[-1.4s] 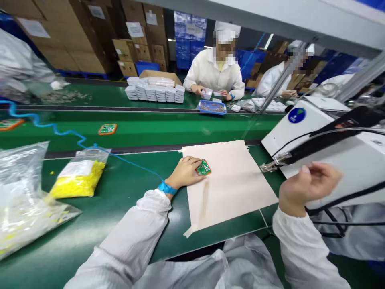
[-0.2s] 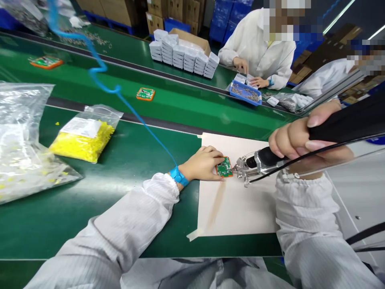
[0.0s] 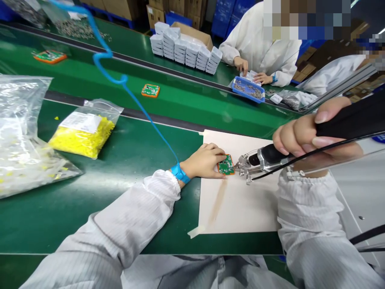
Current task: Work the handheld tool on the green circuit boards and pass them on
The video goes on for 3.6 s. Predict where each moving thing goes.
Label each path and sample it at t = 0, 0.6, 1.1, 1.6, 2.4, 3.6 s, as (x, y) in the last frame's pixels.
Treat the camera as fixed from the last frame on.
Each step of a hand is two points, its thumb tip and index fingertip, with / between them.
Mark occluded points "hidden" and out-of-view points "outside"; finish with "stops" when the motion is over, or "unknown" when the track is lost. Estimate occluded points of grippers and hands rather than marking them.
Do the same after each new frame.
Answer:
black handheld electric screwdriver: (322, 135) (327, 139) (330, 143) (317, 141) (350, 136) (365, 156)
right hand: (314, 144)/(326, 130) (302, 149)/(311, 136) (322, 150)/(338, 134) (305, 148)/(322, 133) (338, 143)/(352, 126) outside

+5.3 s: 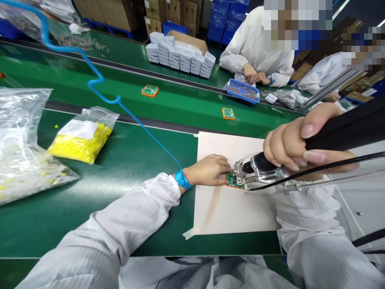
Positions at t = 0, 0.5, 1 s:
black handheld electric screwdriver: (319, 140) (314, 150) outside
green circuit board in orange case: (234, 178) (233, 169) (232, 162)
right hand: (311, 156)/(319, 137) (284, 173)/(290, 157) unknown

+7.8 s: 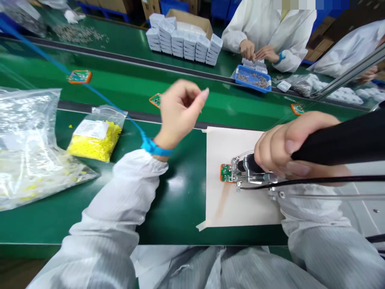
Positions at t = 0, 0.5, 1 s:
black handheld electric screwdriver: (307, 151) (317, 132) (293, 137)
left hand: (204, 96)/(198, 104) (211, 131)/(214, 132) (211, 131)/(214, 132)
right hand: (310, 167)/(299, 148) (335, 131)/(346, 109) (304, 139)/(308, 122)

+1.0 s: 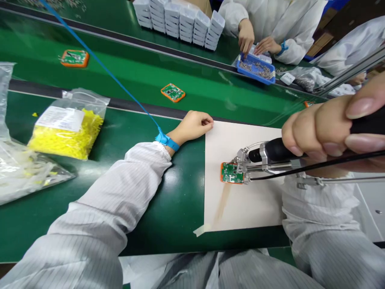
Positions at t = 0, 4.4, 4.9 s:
green circuit board in orange case: (232, 173) (244, 141) (250, 93)
green circuit board in orange case: (173, 92) (173, 92) (273, 111)
left hand: (210, 125)/(213, 126) (219, 144)/(218, 135) (247, 117)/(249, 104)

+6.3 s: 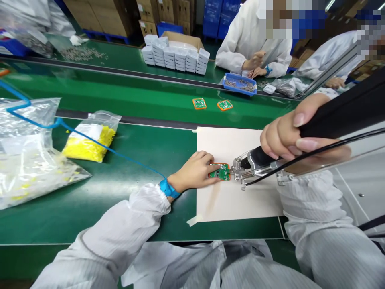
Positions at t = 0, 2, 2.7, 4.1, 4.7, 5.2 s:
black handheld electric screwdriver: (310, 135) (309, 134) (294, 132) hidden (290, 130) (291, 129)
right hand: (304, 143)/(307, 131) (326, 131)/(305, 109) (299, 138)/(303, 118) unknown

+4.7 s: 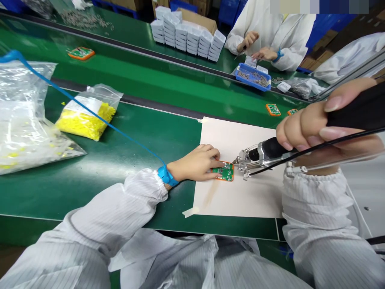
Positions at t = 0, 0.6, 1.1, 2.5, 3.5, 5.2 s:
black handheld electric screwdriver: (325, 127) (315, 124) (337, 144) (322, 156) (316, 128) hidden
green circuit board in orange case: (224, 172) (222, 170) (223, 161) (230, 171) (229, 172) (246, 113)
left hand: (221, 177)/(225, 167) (221, 175)/(224, 165) (221, 168)/(223, 158) (234, 181)/(231, 168) (234, 186)/(225, 169) (246, 132)/(235, 140)
right hand: (309, 130)/(312, 118) (328, 134)/(344, 111) (354, 155)/(375, 131) unknown

